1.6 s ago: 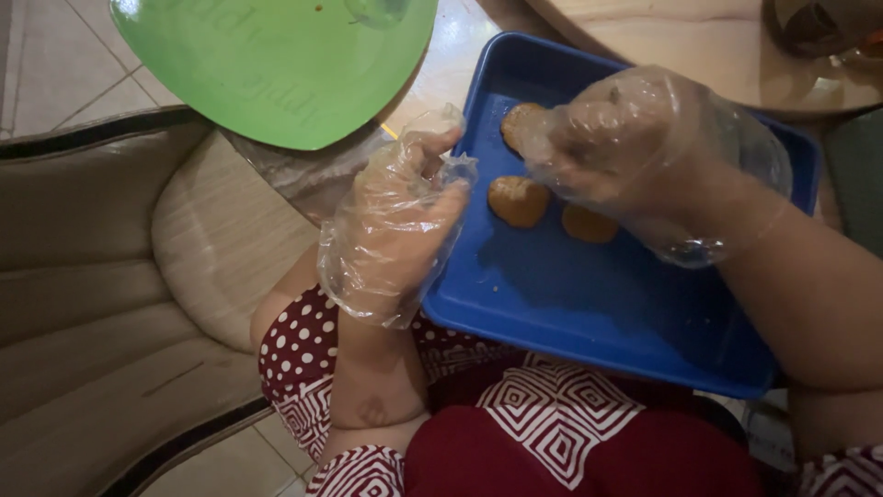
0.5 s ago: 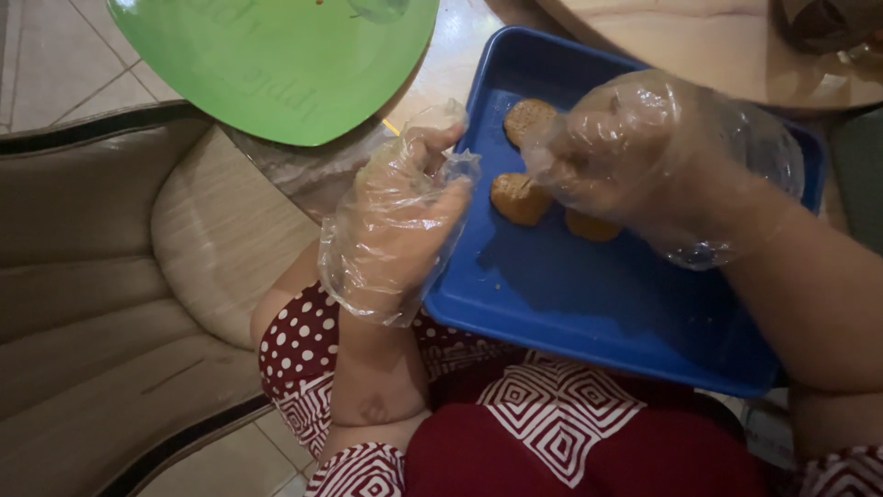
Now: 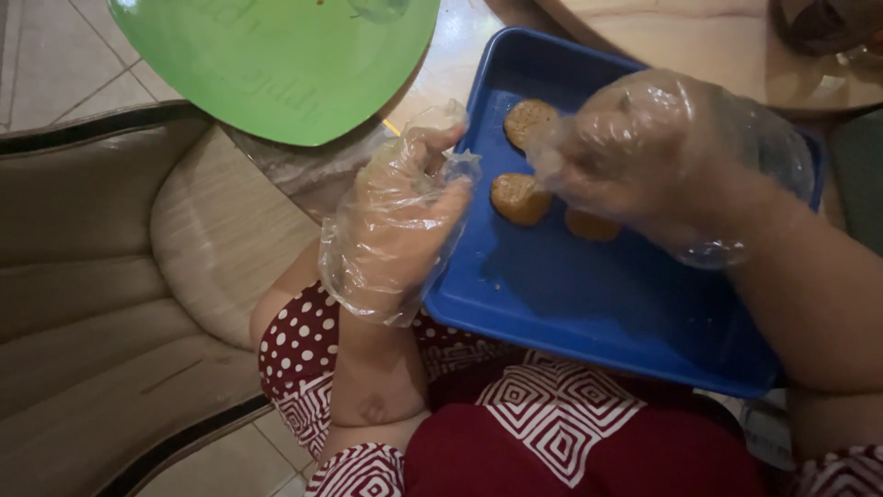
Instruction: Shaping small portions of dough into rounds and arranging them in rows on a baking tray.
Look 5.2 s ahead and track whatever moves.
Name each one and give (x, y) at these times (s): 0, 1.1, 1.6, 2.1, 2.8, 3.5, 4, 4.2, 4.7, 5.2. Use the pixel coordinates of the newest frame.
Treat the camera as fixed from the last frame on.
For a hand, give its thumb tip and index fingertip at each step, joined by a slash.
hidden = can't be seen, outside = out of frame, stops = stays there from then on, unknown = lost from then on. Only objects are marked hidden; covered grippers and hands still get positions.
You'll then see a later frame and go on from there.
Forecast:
right hand: (547, 168)/(573, 164) (547, 160)/(559, 151) (565, 158)/(557, 151) (541, 187)/(555, 173) (554, 183)/(553, 150) (547, 161)/(560, 149) (582, 187)/(580, 165) (568, 201)/(576, 167) (581, 178)/(578, 165) (562, 177)/(582, 163)

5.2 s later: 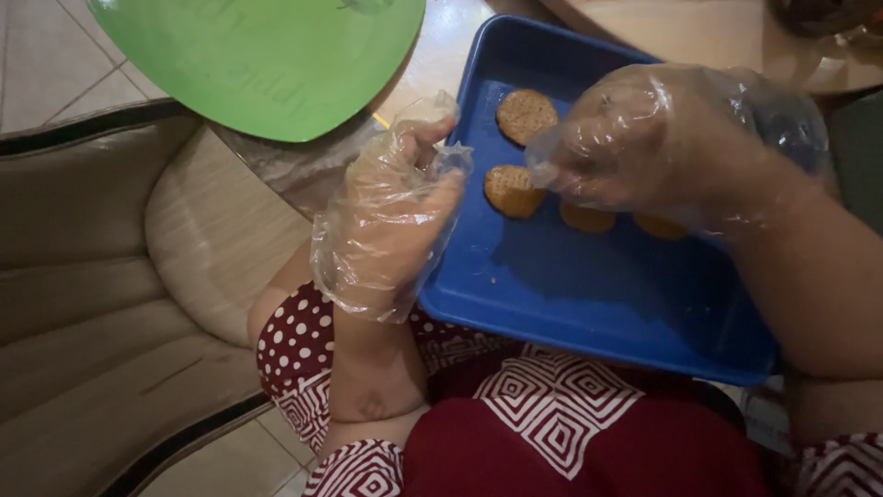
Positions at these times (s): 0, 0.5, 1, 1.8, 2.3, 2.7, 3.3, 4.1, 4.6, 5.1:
blue baking tray: (617, 200) (617, 201) (616, 199) (617, 199) (616, 207) (620, 199) (631, 199) stops
thin wooden toothpick: hidden hidden hidden hidden (640, 102) (599, 199) (598, 197) (596, 195) hidden hidden
right hand: (553, 170)/(572, 156) (544, 158)/(554, 138) (565, 179)/(574, 156) (554, 160)/(577, 141) (807, 56)/(735, 75) (631, 174)/(626, 172) (629, 195)/(626, 190) (612, 157)/(621, 156) (616, 190)/(626, 166) (643, 172)/(631, 170)

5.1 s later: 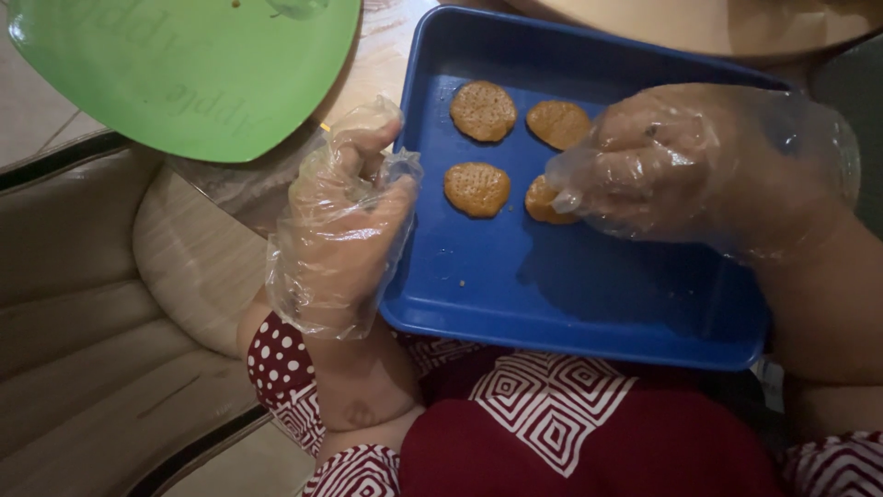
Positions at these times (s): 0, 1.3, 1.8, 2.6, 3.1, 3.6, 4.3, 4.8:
blue baking tray: (588, 189) (555, 217) (460, 243) (581, 213) (577, 214) (579, 213) (582, 216) (577, 209)
left hand: (407, 175)/(397, 128) (380, 197)/(366, 167) (298, 252)/(281, 220) (400, 180)/(393, 153) (399, 182)/(393, 154) (398, 180)/(393, 150) stops
right hand: (610, 156)/(595, 156) (536, 190)/(544, 176) (468, 249)/(483, 236) (547, 177)/(573, 178) (551, 165)/(572, 169) (559, 161)/(575, 172) (557, 160)/(577, 166) (557, 161)/(588, 171)

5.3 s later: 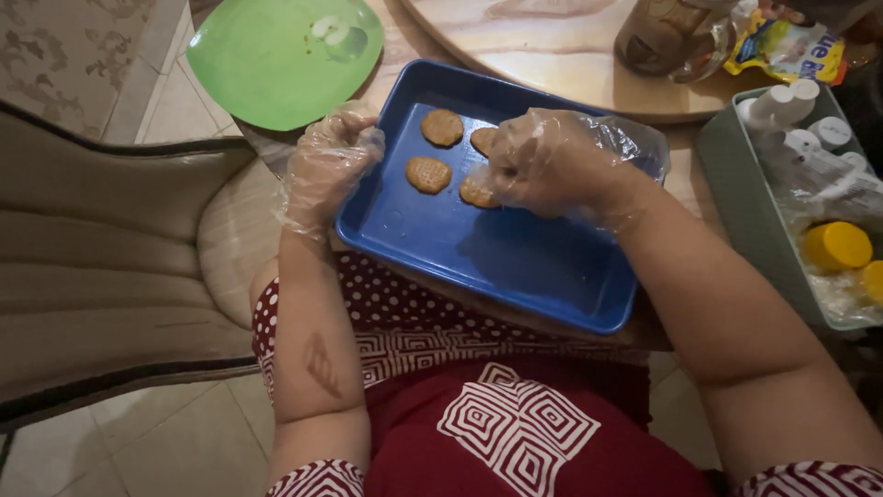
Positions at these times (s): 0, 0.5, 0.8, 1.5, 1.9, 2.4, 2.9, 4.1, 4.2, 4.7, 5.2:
right hand: (496, 183)/(513, 192) (495, 170)/(511, 180) (490, 148)/(516, 165) (481, 158)/(511, 153) (483, 159)/(505, 160) (478, 154)/(505, 161) (482, 163)/(507, 162) (480, 159)/(506, 159) (480, 153)/(502, 157) (480, 179)/(511, 183) (484, 163)/(504, 160)

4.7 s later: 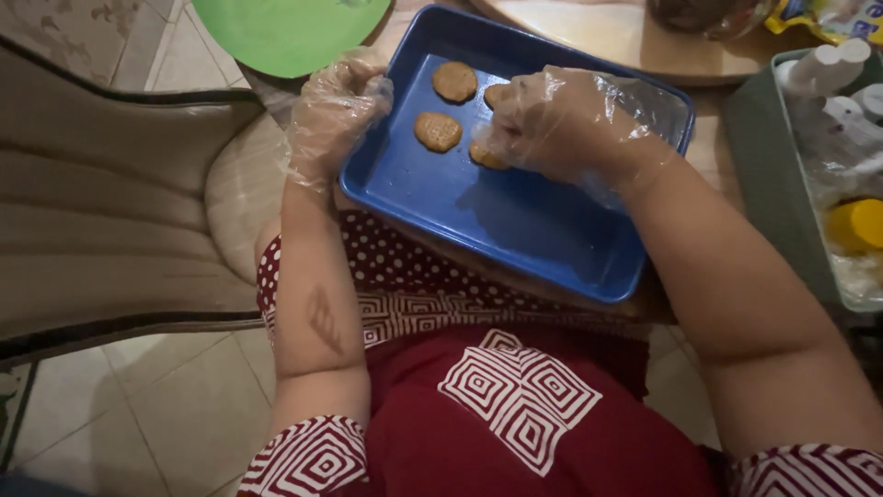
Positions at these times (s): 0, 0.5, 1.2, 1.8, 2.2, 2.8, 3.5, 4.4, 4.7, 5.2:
right hand: (492, 135)/(523, 141) (497, 119)/(518, 117) (494, 94)/(534, 113) (505, 122)/(540, 136) (503, 125)/(534, 139) (507, 116)/(517, 121) (547, 112)/(571, 135) (541, 130)/(568, 141) (546, 133)/(567, 137) (552, 132)/(570, 133)

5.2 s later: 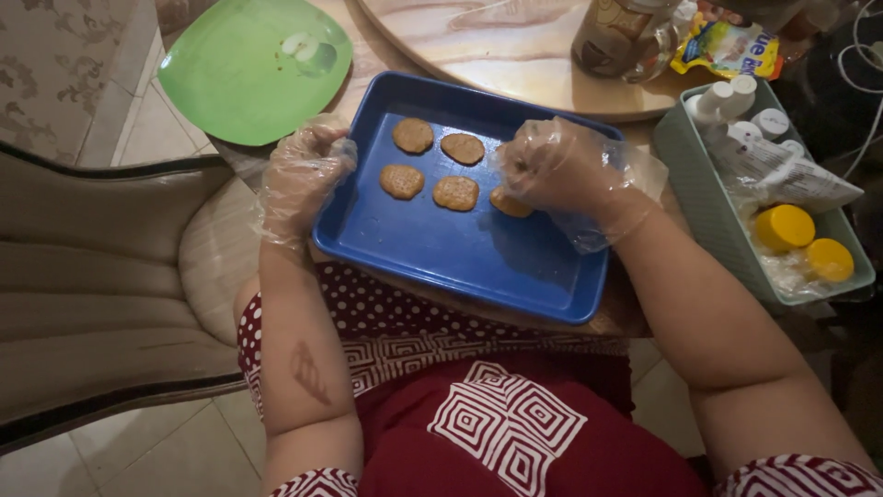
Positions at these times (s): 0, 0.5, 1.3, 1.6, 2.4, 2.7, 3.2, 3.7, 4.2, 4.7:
right hand: (505, 173)/(522, 173) (516, 177)/(531, 183) (519, 172)/(532, 179) (518, 173)/(534, 186) (511, 166)/(530, 182) (503, 181)/(534, 188) (513, 170)/(538, 184) (509, 156)/(536, 173) (506, 145)/(540, 170) (513, 173)/(532, 177)

